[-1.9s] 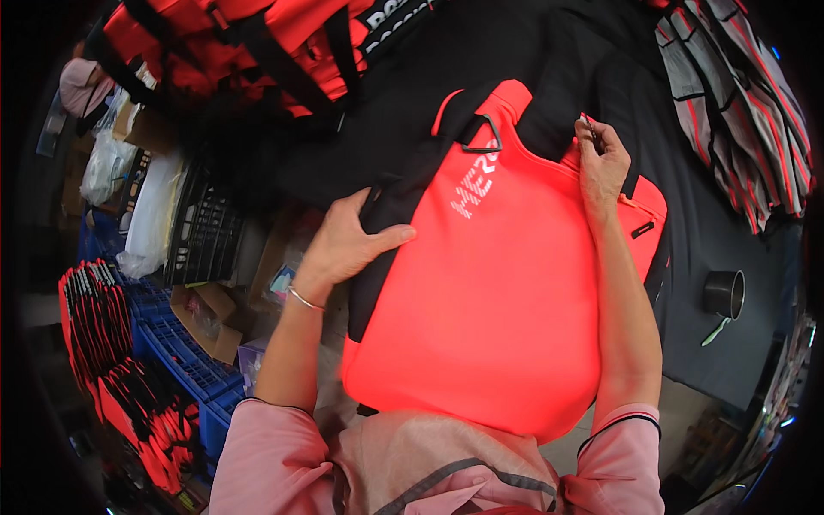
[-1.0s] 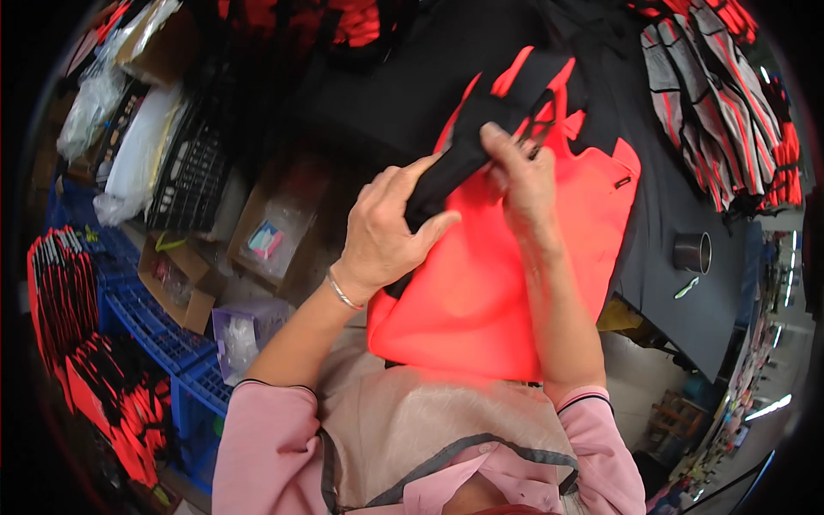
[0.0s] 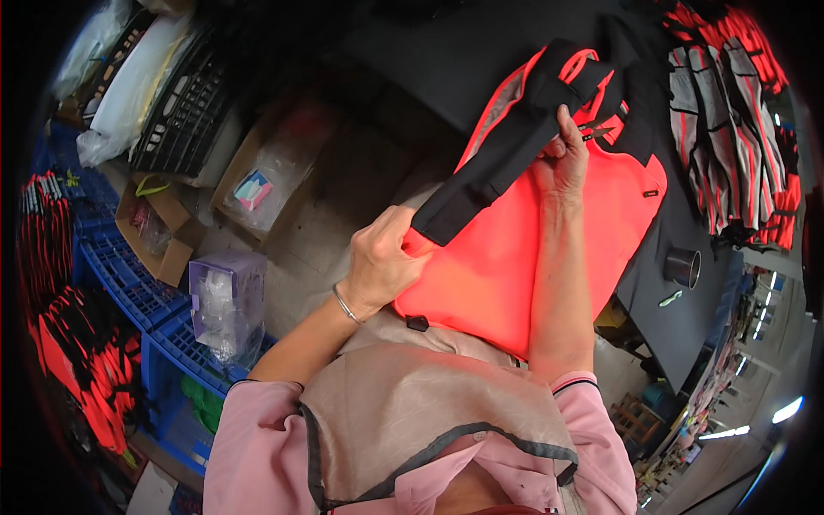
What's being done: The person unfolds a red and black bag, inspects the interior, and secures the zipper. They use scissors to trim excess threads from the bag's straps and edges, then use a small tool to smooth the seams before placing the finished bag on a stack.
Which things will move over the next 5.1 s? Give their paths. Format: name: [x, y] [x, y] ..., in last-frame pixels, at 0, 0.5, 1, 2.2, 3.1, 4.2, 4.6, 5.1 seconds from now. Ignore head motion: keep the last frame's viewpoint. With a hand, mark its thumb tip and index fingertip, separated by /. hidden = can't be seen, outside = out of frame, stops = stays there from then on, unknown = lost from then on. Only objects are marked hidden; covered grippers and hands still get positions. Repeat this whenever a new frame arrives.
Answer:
red and black backpack: [521, 219] [522, 215] [536, 197] [537, 210] [575, 255] [586, 227] [583, 224] [577, 223]
black thread snips: [592, 131] [578, 121] [585, 135] hidden [662, 227] [601, 233] [596, 291] [582, 285]
left hand: [429, 245]/[418, 216] [454, 237]/[433, 155] [427, 132]/[425, 118] [592, 96]/[576, 107] [569, 212]/[568, 210] [548, 274]/[572, 264] [556, 271]/[568, 256] [551, 275]/[563, 263]
right hand: [565, 106]/[565, 136] [552, 102]/[548, 132] [593, 109]/[583, 135] [650, 111]/[641, 117] [670, 219]/[663, 209] [582, 229]/[568, 225] [599, 294]/[599, 288] [581, 285]/[587, 287]

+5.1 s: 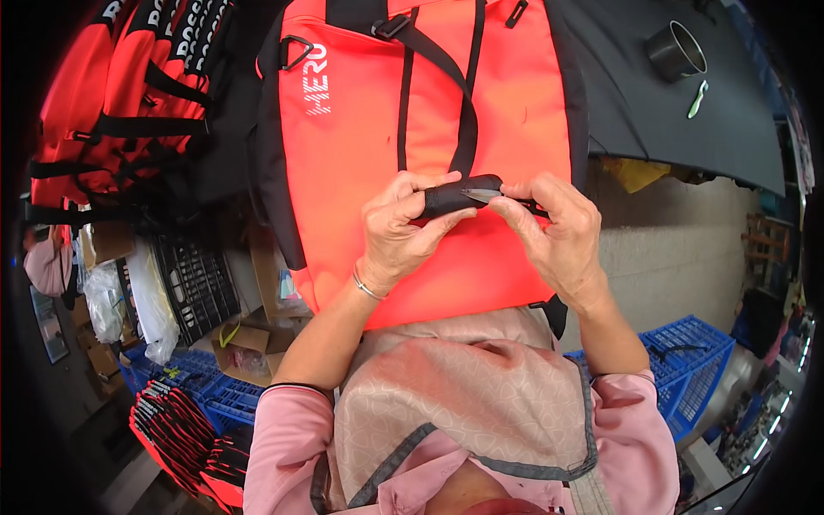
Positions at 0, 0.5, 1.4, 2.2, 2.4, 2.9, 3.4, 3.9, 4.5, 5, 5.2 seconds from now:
red and black backpack: [425, 148] [428, 147] [426, 149] [427, 167] [427, 167] [430, 175] [425, 158] [415, 148] stops
black thread snips: [502, 200] [504, 200] [504, 206] [503, 148] [484, 160] [520, 194] [460, 197] [473, 173] [482, 204] [492, 240] [487, 239]
left hand: [467, 212]/[463, 192] [463, 216]/[461, 196] [464, 225]/[462, 203] [407, 283]/[417, 243] [443, 286]/[427, 243] [430, 363]/[444, 332] [278, 344]/[290, 314] [446, 292]/[417, 225] [438, 274]/[431, 250] [443, 266]/[438, 244] [442, 267]/[437, 244]
right hand: [499, 202]/[515, 194] [500, 208]/[513, 198] [498, 210]/[510, 200] [473, 161]/[484, 166] [462, 175]/[462, 180] [502, 203]/[507, 207] [449, 212]/[463, 220] [446, 192]/[454, 206] [469, 216]/[479, 226] [490, 250]/[504, 229] [486, 249]/[499, 227]

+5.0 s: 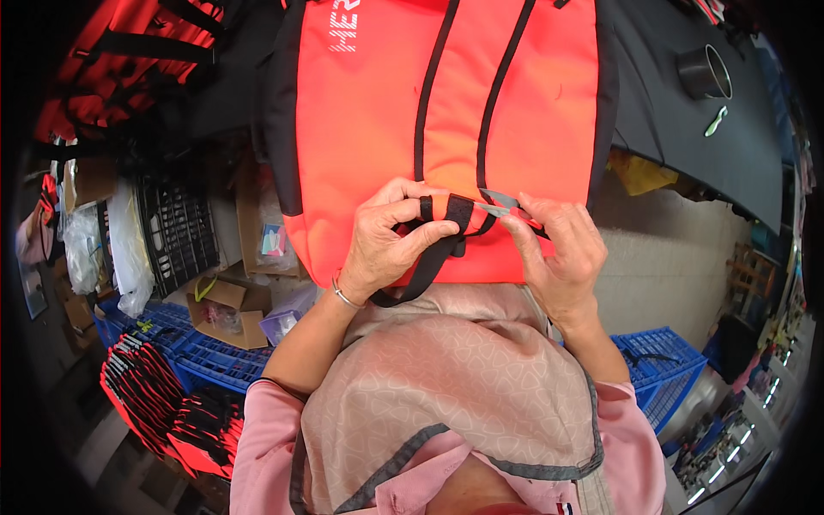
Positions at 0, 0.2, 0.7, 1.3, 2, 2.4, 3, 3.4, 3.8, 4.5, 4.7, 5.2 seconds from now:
red and black backpack: [444, 103] [444, 103] [445, 104] [442, 105] [443, 102] [443, 104] [443, 106] [445, 104] [445, 103] [454, 112] [460, 107] [469, 102]
black thread snips: [511, 210] [505, 208] [502, 205] [497, 202] [491, 200] [501, 202] [496, 205] [472, 235] [505, 220] [549, 238] [538, 247] [539, 247]
left hand: [453, 231]/[451, 207] [451, 232]/[449, 207] [453, 231]/[449, 208] [452, 231]/[448, 206] [451, 225]/[448, 204] [452, 227]/[449, 204] [451, 229]/[447, 209] [448, 216]/[448, 198] [451, 213]/[451, 195] [473, 234]/[468, 227] [461, 223]/[463, 219] [472, 200]/[492, 176]

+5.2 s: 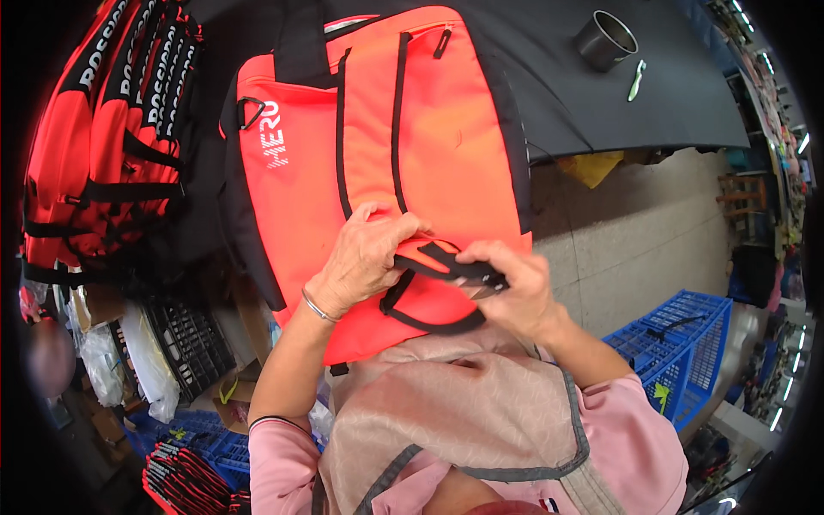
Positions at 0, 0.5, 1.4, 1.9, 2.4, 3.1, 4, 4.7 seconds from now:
red and black backpack: [386, 180] [375, 185] [376, 190] [379, 196] [373, 203] [369, 183] [369, 173] [378, 174]
black thread snips: [479, 282] [433, 184] [456, 231] [527, 212] [481, 244] [487, 220] outside [385, 31]
left hand: [420, 259]/[427, 234] [425, 257]/[417, 225] [426, 253]/[417, 230] [369, 303]/[378, 272] [383, 337]/[371, 299] [377, 342]/[375, 327] [454, 210]/[413, 150] [307, 119]/[305, 109]
right hand: [458, 280]/[466, 250] [410, 193]/[411, 214] [457, 227]/[460, 223] [500, 214]/[503, 216] [459, 254]/[474, 268] [457, 220]/[464, 230] outside/[359, 26] [365, 32]/[372, 51]

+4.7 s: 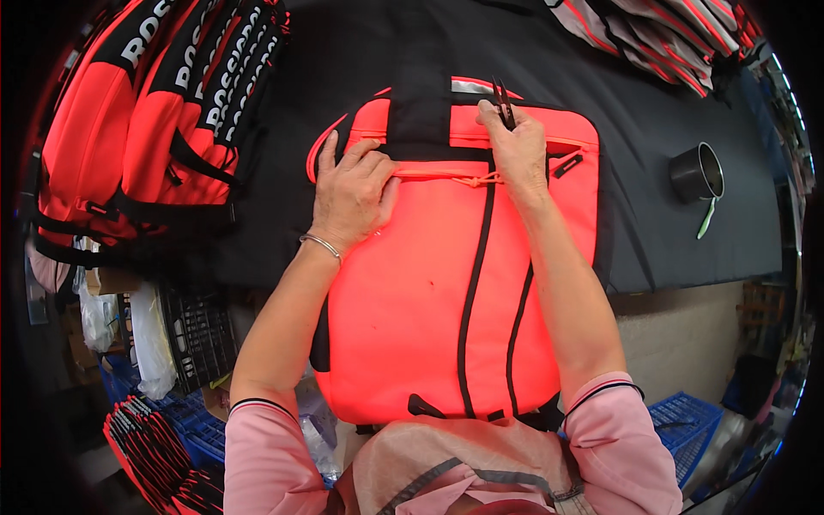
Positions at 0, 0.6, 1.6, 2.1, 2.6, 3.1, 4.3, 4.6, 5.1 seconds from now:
red and black backpack: [451, 257] [456, 249] [466, 286] [465, 289] [463, 279] [462, 279] [458, 284] [453, 287] [443, 295]
black thread snips: [503, 107] [473, 43] [647, 206] [521, 240] [539, 331] [503, 332] [531, 326] [530, 324] [518, 329]
left hand: [394, 180]/[394, 169] [396, 155]/[392, 124] [535, 259]/[544, 208] [477, 335]/[482, 299] [453, 329]/[449, 311] [463, 337]/[463, 319] [435, 371]/[438, 357] [419, 385]/[430, 368] [338, 393]/[374, 374]
right hand: [483, 101]/[482, 123] [448, 50]/[457, 67] [601, 187]/[581, 174] [480, 265]/[475, 267] [535, 327]/[527, 307] [502, 338]/[506, 327] [531, 327]/[524, 324] [506, 336]/[511, 311] [498, 337]/[497, 328]

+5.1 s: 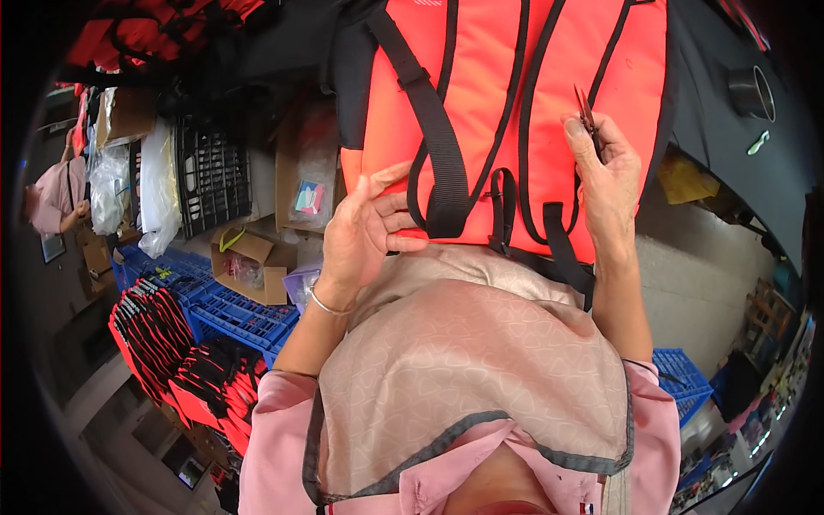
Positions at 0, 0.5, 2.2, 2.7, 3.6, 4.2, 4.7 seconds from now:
black thread snips: [588, 122] [412, 262] [543, 161] [535, 174] [543, 174] [541, 173] [521, 114]
left hand: [366, 174]/[411, 167] [453, 182]/[471, 169] [464, 197]/[479, 182] [471, 188]/[485, 171] [475, 181]/[487, 173] [478, 184]/[491, 173] [468, 248]/[450, 153]
right hand: [567, 122]/[563, 123] [410, 272]/[389, 245] [532, 166]/[538, 151] [525, 186]/[550, 162] [530, 187]/[555, 174] [529, 184]/[548, 172] [483, 146]/[525, 87]

